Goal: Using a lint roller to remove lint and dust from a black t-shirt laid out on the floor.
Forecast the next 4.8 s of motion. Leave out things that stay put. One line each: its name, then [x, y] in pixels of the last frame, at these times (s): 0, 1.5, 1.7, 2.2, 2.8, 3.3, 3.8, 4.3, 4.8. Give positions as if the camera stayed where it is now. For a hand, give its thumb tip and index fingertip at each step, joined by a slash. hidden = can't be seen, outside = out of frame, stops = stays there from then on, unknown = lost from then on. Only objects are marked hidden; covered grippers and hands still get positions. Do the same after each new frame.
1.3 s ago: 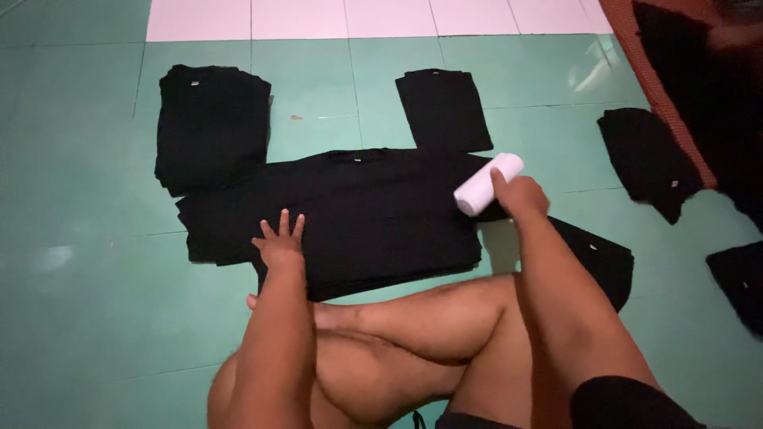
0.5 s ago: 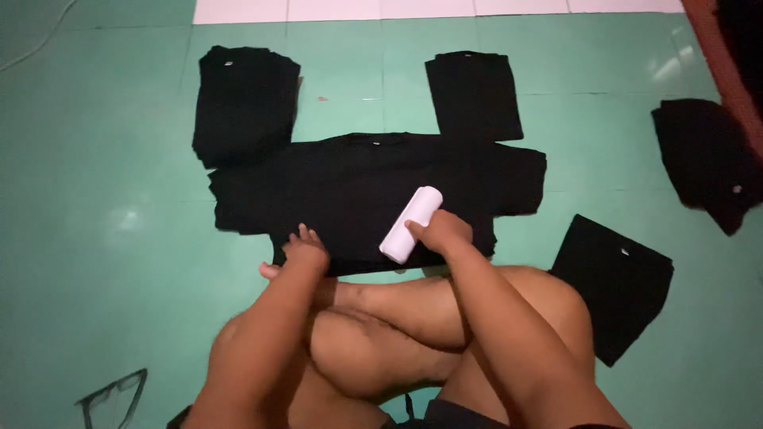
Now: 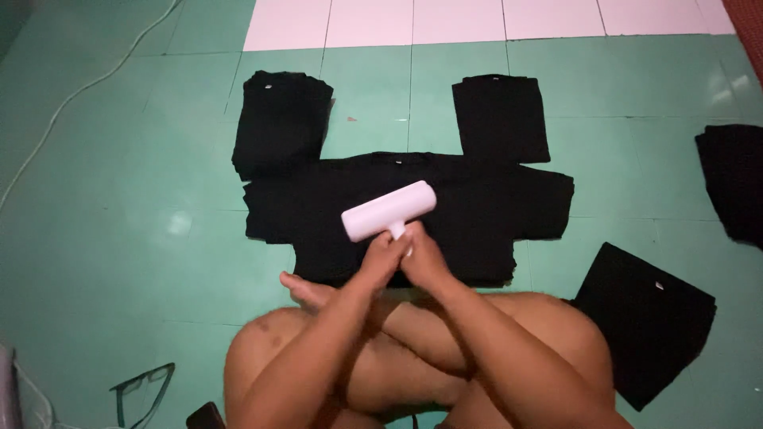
white lint roller: [389, 211] [319, 224] [369, 236] [295, 249] [321, 232] [320, 205] [399, 193] [429, 201] [435, 224]
left hand: [411, 232]/[408, 236] [304, 247]/[293, 241] [347, 253]/[341, 243] [272, 268]/[275, 258] [305, 247]/[301, 245] [309, 230]/[298, 223] [403, 234]/[399, 223] [424, 263]/[425, 238] [397, 283]/[400, 262]
right hand: [402, 244]/[404, 237] [412, 273]/[424, 250] [412, 285]/[421, 257] [412, 289]/[422, 259] [412, 288]/[422, 260] [413, 286]/[423, 259] [406, 227]/[400, 220] [432, 215]/[433, 204] [447, 244]/[456, 229]

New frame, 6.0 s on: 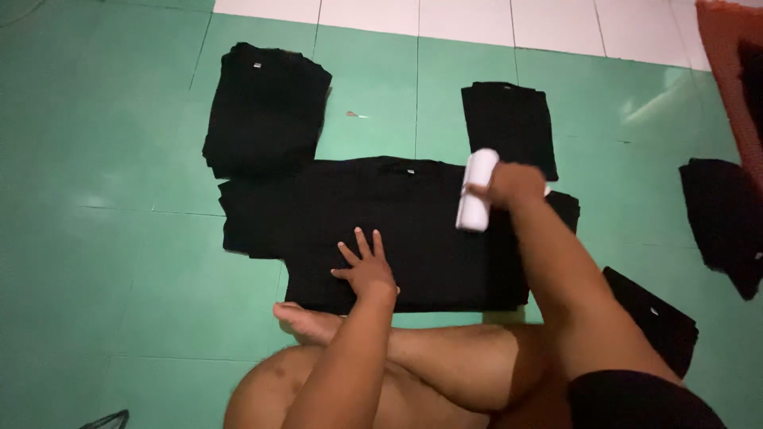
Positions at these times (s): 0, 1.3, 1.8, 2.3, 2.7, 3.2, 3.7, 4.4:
white lint roller: [477, 191] [383, 208] [373, 196] [375, 222] [359, 237] [359, 241] [390, 199] [429, 237]
left hand: [392, 294]/[374, 235] [405, 312]/[405, 281] [424, 306]/[408, 279] [424, 306]/[409, 278] [430, 298]/[411, 277] [440, 308]/[408, 277] [406, 312]/[409, 279] [404, 276]/[407, 278]
right hand: [463, 183]/[501, 181] [377, 216]/[391, 193] [363, 211]/[372, 183] [363, 239]/[370, 206] [348, 256]/[350, 219] [349, 256]/[351, 225] [373, 210]/[389, 180] [412, 241]/[434, 218]

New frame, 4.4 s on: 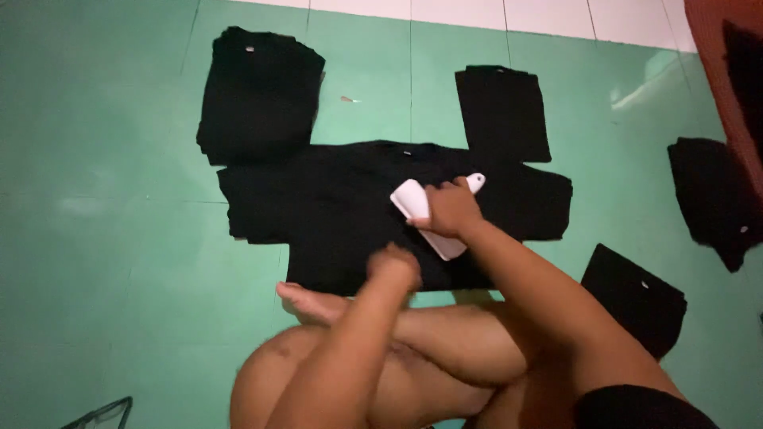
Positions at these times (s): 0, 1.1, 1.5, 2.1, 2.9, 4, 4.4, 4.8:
white lint roller: [428, 219] [486, 225] [488, 221] [488, 245] [496, 249] [518, 205] [546, 209] [542, 205]
left hand: [404, 260]/[407, 263] [306, 282]/[296, 274] [307, 295]/[301, 284] [312, 299]/[303, 289] [304, 302]/[302, 299] [302, 289]/[293, 279] [303, 283]/[294, 277] [311, 280]/[298, 277]
right hand: [412, 224]/[433, 201] [473, 212]/[500, 213] [477, 206]/[501, 213] [471, 236]/[499, 231] [485, 236]/[512, 233] [527, 192]/[540, 190] [540, 197]/[575, 188] [529, 201]/[568, 182]

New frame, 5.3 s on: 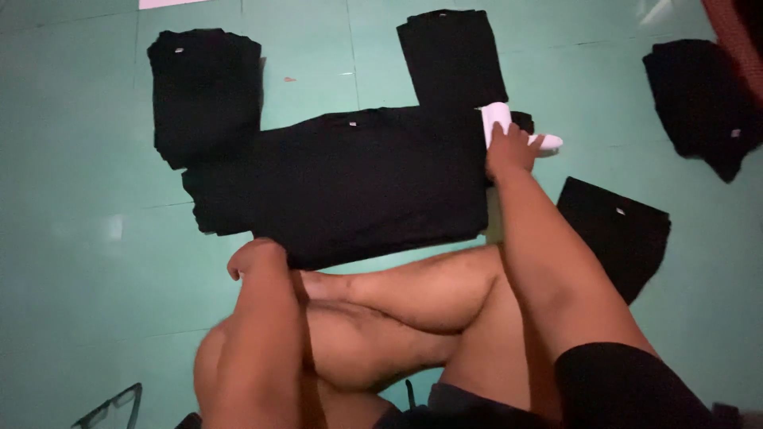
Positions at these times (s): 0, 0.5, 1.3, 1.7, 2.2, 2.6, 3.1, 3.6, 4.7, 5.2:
black t-shirt: [364, 182] [364, 180] [360, 174] [361, 177] [362, 170] [361, 169] [360, 168] [360, 166] [361, 168] [360, 160]
left hand: [270, 263]/[265, 257] [333, 259]/[325, 238] [365, 238]/[357, 217] [309, 241]/[309, 239] [276, 203]/[276, 212] [267, 227]/[260, 230] [261, 228]/[241, 233] [276, 230]/[255, 237] [302, 233]/[274, 232] [257, 191]/[256, 191]
right hand: [493, 139]/[496, 123] [476, 165]/[483, 142] [402, 209]/[405, 206] [433, 223]/[432, 215] [460, 173]/[462, 167] [472, 165]/[474, 163] [473, 162]/[474, 161] [475, 162]/[476, 162] [474, 165]/[474, 167] [475, 150]/[476, 150]

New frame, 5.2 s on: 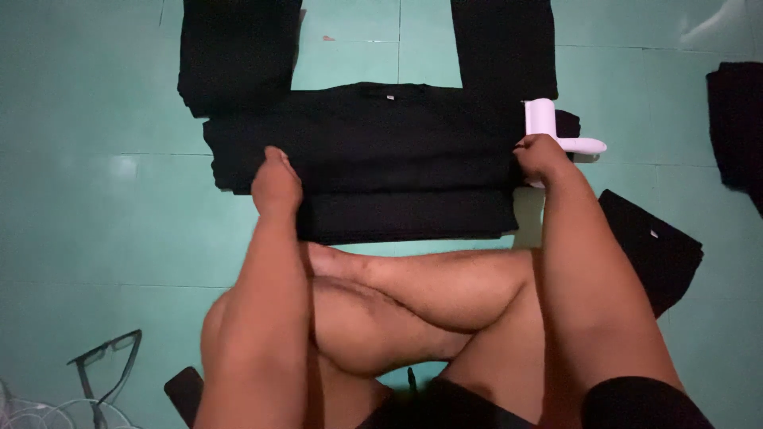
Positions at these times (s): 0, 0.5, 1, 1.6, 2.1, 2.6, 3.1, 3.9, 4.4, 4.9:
white lint roller: [541, 133] [541, 133] [541, 133] [541, 133] [541, 133] [540, 141] [547, 146] [379, 127] [283, 122] [332, 113]
black t-shirt: [393, 143] [395, 136] [397, 137] [398, 136] [396, 129] stops
left hand: [283, 161]/[281, 160] [273, 111]/[276, 112] [276, 104]/[279, 107] [273, 93]/[275, 96] [279, 97]/[271, 92] [289, 132]/[279, 111] [293, 127]/[289, 105] [296, 157]/[285, 110] [295, 170]/[292, 128] [297, 168]/[289, 106]
right hand: [516, 151]/[516, 151] [527, 120]/[527, 121] [523, 109]/[525, 107] [524, 105]/[529, 105] [568, 95]/[572, 96] [548, 119]/[561, 153] [544, 117]/[573, 142] [373, 111]/[378, 130] [262, 106]/[300, 113] [314, 102]/[350, 104]

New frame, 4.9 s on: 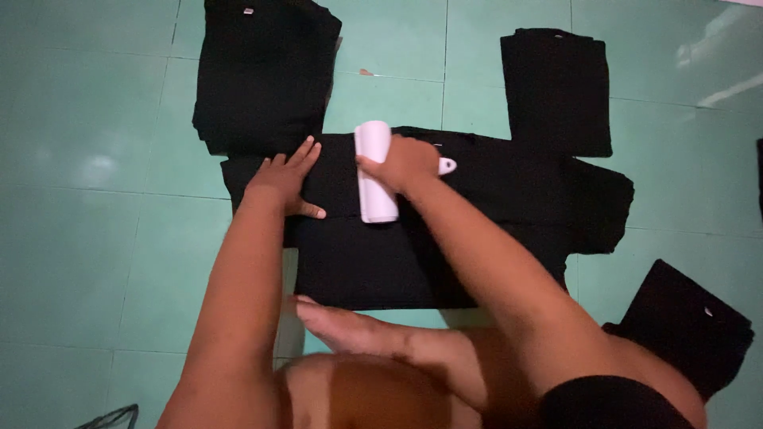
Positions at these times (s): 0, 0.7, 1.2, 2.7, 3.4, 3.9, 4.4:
white lint roller: [377, 172] [524, 177] [585, 183] [582, 170] [502, 184] [500, 183] [505, 162]
left hand: [323, 219]/[317, 147] [321, 218]/[317, 147] [319, 217]/[316, 144] [321, 217]/[316, 141] [319, 218]/[313, 146] [330, 188]/[307, 152] [307, 199]/[311, 166]
right hand: [355, 155]/[390, 154] [505, 161]/[540, 163] [571, 167]/[610, 178] [581, 151]/[600, 169] [476, 186]/[528, 147] [478, 175]/[524, 148] [483, 153]/[535, 130]

